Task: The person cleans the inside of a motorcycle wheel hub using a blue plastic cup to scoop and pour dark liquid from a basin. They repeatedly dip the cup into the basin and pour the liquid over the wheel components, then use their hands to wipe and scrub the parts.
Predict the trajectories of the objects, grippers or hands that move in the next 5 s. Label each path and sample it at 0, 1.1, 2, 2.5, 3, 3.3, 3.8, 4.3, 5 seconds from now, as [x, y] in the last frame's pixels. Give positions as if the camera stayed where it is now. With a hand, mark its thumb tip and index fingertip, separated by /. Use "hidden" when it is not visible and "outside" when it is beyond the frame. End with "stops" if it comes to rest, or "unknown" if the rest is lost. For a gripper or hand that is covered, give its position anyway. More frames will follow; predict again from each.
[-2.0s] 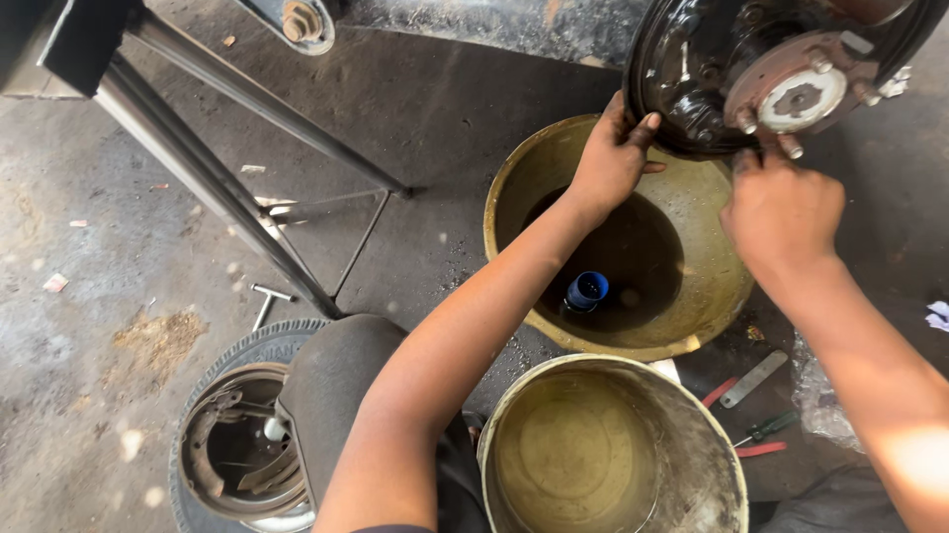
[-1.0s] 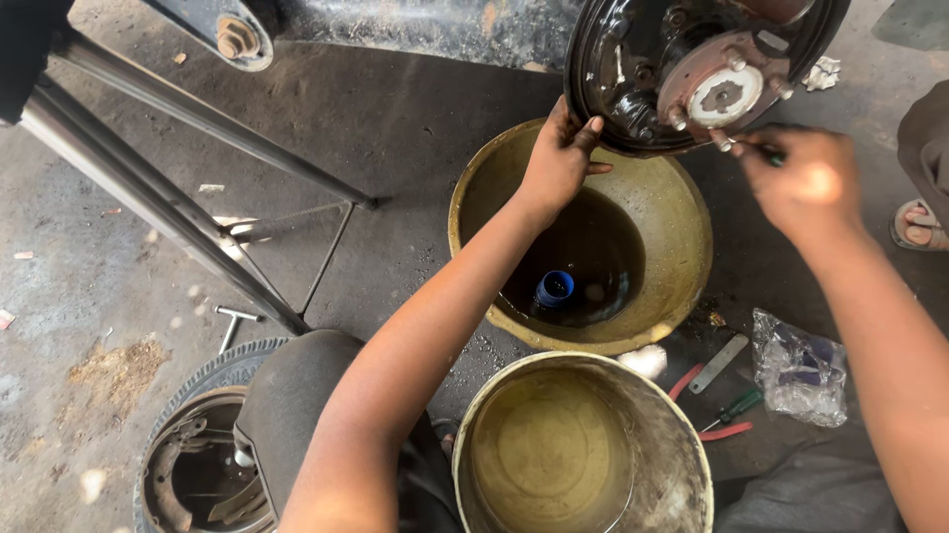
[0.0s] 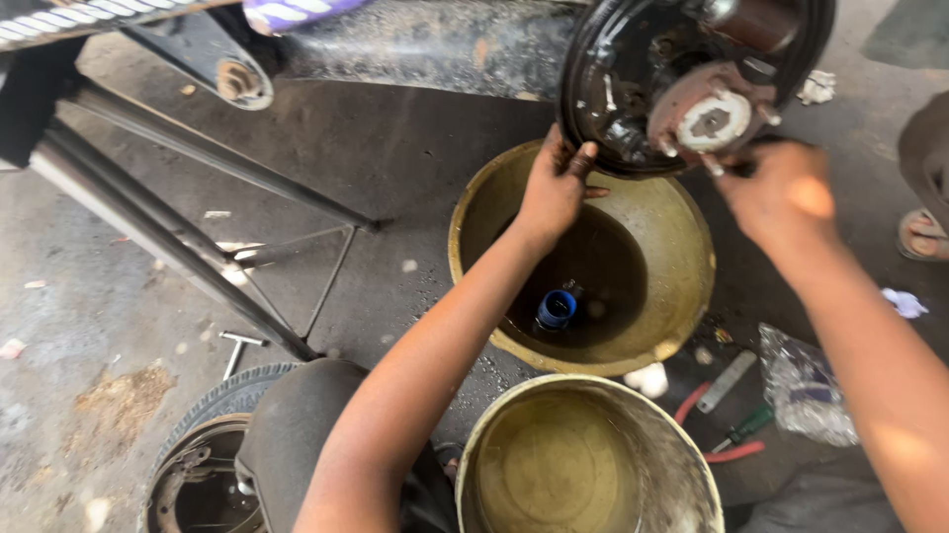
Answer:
right hand: [716, 175]/[733, 163] [719, 189]/[727, 179] [709, 187]/[740, 186] [685, 201]/[689, 191] [665, 195]/[671, 188] [661, 196]/[667, 187] [677, 193]/[681, 185] [659, 199]/[662, 190] [696, 187]/[699, 179]

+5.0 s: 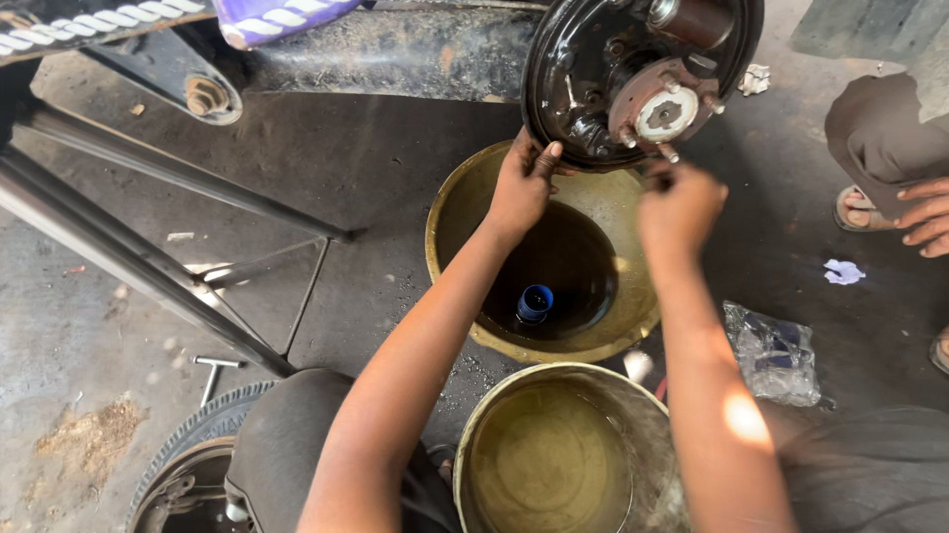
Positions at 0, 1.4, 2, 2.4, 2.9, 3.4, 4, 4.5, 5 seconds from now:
small green-handled screwdriver: hidden [560, 184] [540, 204] [555, 206] [517, 183] [553, 167] [567, 187] [554, 172] [554, 170]
left hand: [561, 146]/[560, 127] [524, 99]/[516, 105] stops
right hand: [652, 173]/[655, 165] [552, 184]/[556, 183] [554, 186]/[557, 183] [562, 186]/[564, 177] [517, 185]/[520, 178] [548, 172]/[559, 165] [563, 185]/[570, 187] [556, 175]/[563, 185] [556, 176]/[558, 185]

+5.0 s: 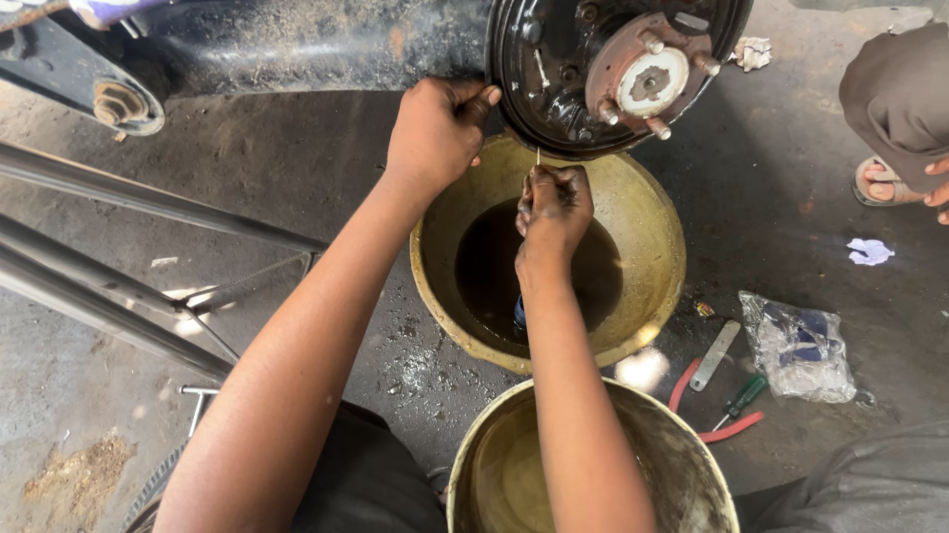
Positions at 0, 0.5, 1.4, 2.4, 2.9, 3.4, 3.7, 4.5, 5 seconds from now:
small green-handled screwdriver: [537, 167] [541, 166] hidden [466, 175] [489, 142] [475, 173] [478, 188] stops
right hand: [540, 173]/[542, 183] [543, 171]/[550, 183] [484, 165]/[493, 167] [477, 155]/[489, 142] [488, 143]/[483, 134] [509, 140]/[497, 128] [504, 154]/[492, 138] [505, 150]/[487, 154] [501, 164]/[485, 158]

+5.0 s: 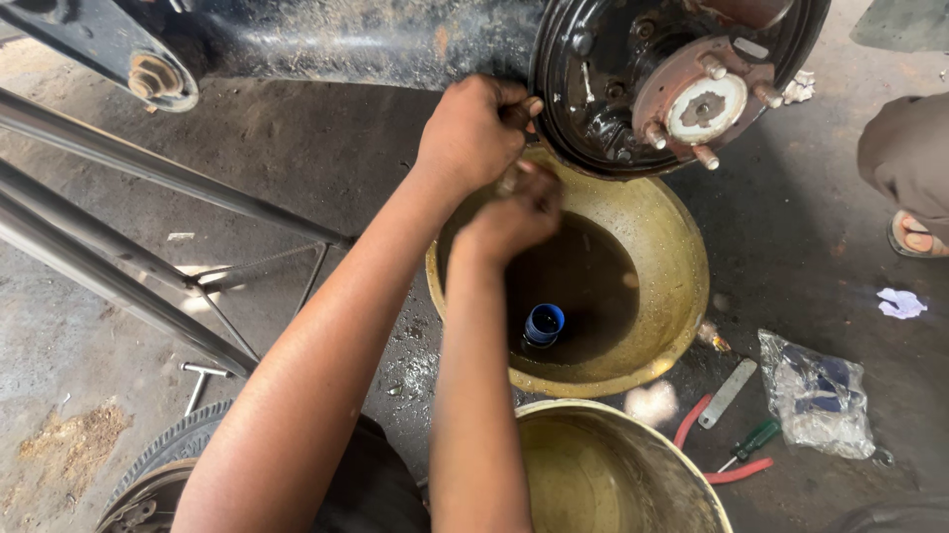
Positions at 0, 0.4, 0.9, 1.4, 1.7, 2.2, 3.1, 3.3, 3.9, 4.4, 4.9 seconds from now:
small green-handled screwdriver: [509, 181] [514, 174] [521, 157] [530, 150] [533, 170] [536, 160] [542, 168] [528, 153] [528, 150] [528, 148] [599, 255]
left hand: [536, 106]/[533, 113] [534, 103]/[532, 103] [537, 103]/[533, 109] [536, 106]/[534, 112] [534, 101]/[533, 111] [540, 102]/[536, 112] [536, 104]/[535, 110] [538, 107]/[536, 116] [537, 107]/[533, 115] [539, 110]/[533, 122] [543, 150]/[528, 167]
right hand: [534, 165]/[519, 157] [538, 163]/[521, 150] [527, 146]/[516, 135] [522, 154]/[500, 153] [547, 167]/[531, 157] [533, 159]/[520, 151] [541, 159]/[529, 148] [530, 151]/[526, 138] [537, 157]/[525, 147] [529, 158]/[511, 148] [652, 241]/[641, 235]

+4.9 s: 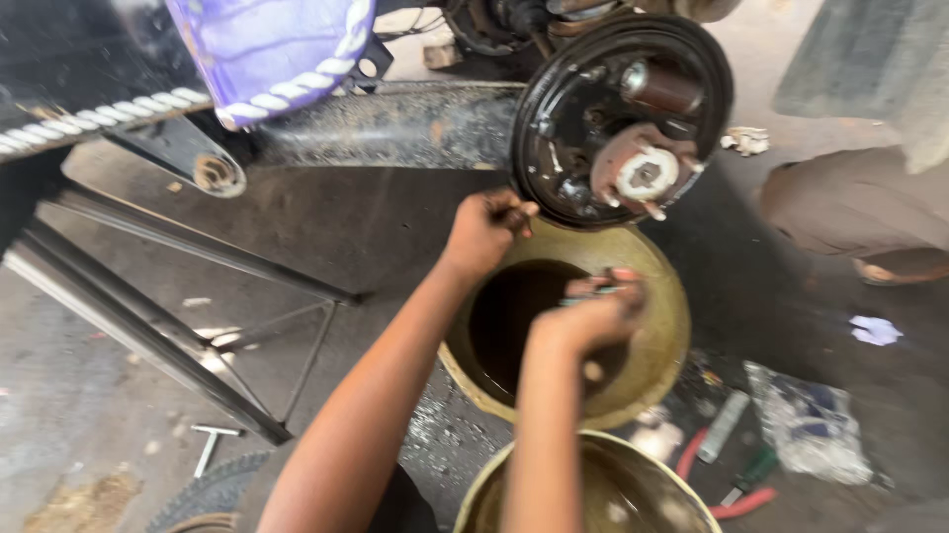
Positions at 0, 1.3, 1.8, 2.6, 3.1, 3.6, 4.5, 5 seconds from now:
blue plastic cup: hidden [544, 356] [517, 288] [654, 319] [689, 267] [693, 253] [786, 265] [743, 257]
small green-handled screwdriver: [590, 293] [714, 279] hidden hidden [711, 247] [751, 245] [822, 241] [735, 218]
left hand: [538, 208]/[526, 222] [543, 327]/[545, 337] [532, 212]/[513, 226] [586, 274]/[574, 277] [614, 236]/[619, 238] [569, 233]/[567, 211] [550, 217]/[555, 217] [615, 238]/[614, 228]
right hand: [633, 280]/[624, 275] [726, 270]/[710, 277] [638, 284]/[640, 296] [634, 329]/[663, 282] [661, 264]/[697, 236] [667, 272]/[683, 224] [767, 269]/[801, 229] [720, 272]/[731, 238]

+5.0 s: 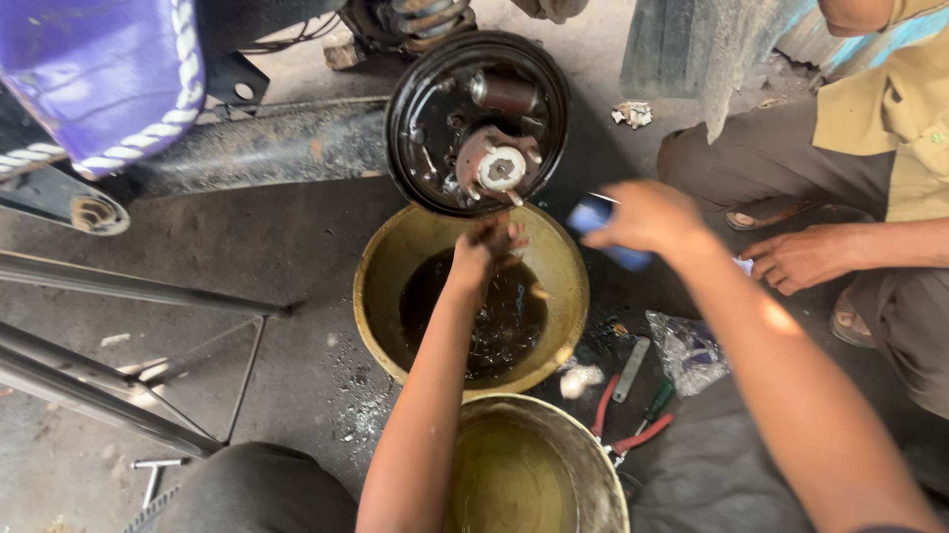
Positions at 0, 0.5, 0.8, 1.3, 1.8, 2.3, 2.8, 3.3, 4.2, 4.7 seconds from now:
blue plastic cup: [608, 234] [640, 212] [631, 264] [556, 230] [600, 246] [617, 254] [598, 148] [624, 205] [486, 278] [458, 277]
small green-handled screwdriver: [603, 198] [673, 190] [636, 228] [574, 200] [619, 216] [625, 221] [635, 209] [648, 193] [535, 338] [497, 479]
left hand: [507, 230]/[506, 221] [441, 220]/[442, 221] [463, 225]/[474, 213] [466, 230]/[468, 216] [461, 220]/[458, 204] [370, 216]/[379, 202] [499, 129]/[502, 72] [409, 243]/[416, 210] [504, 302]/[480, 273] [454, 300]/[456, 258]
right hand: [596, 249]/[606, 216] [629, 227]/[641, 181] [621, 279]/[626, 242] [541, 242]/[560, 202] [588, 257]/[608, 216] [615, 271]/[615, 223] [561, 149]/[610, 109] [603, 232]/[618, 179] [528, 349]/[521, 359] [504, 492]/[500, 484]

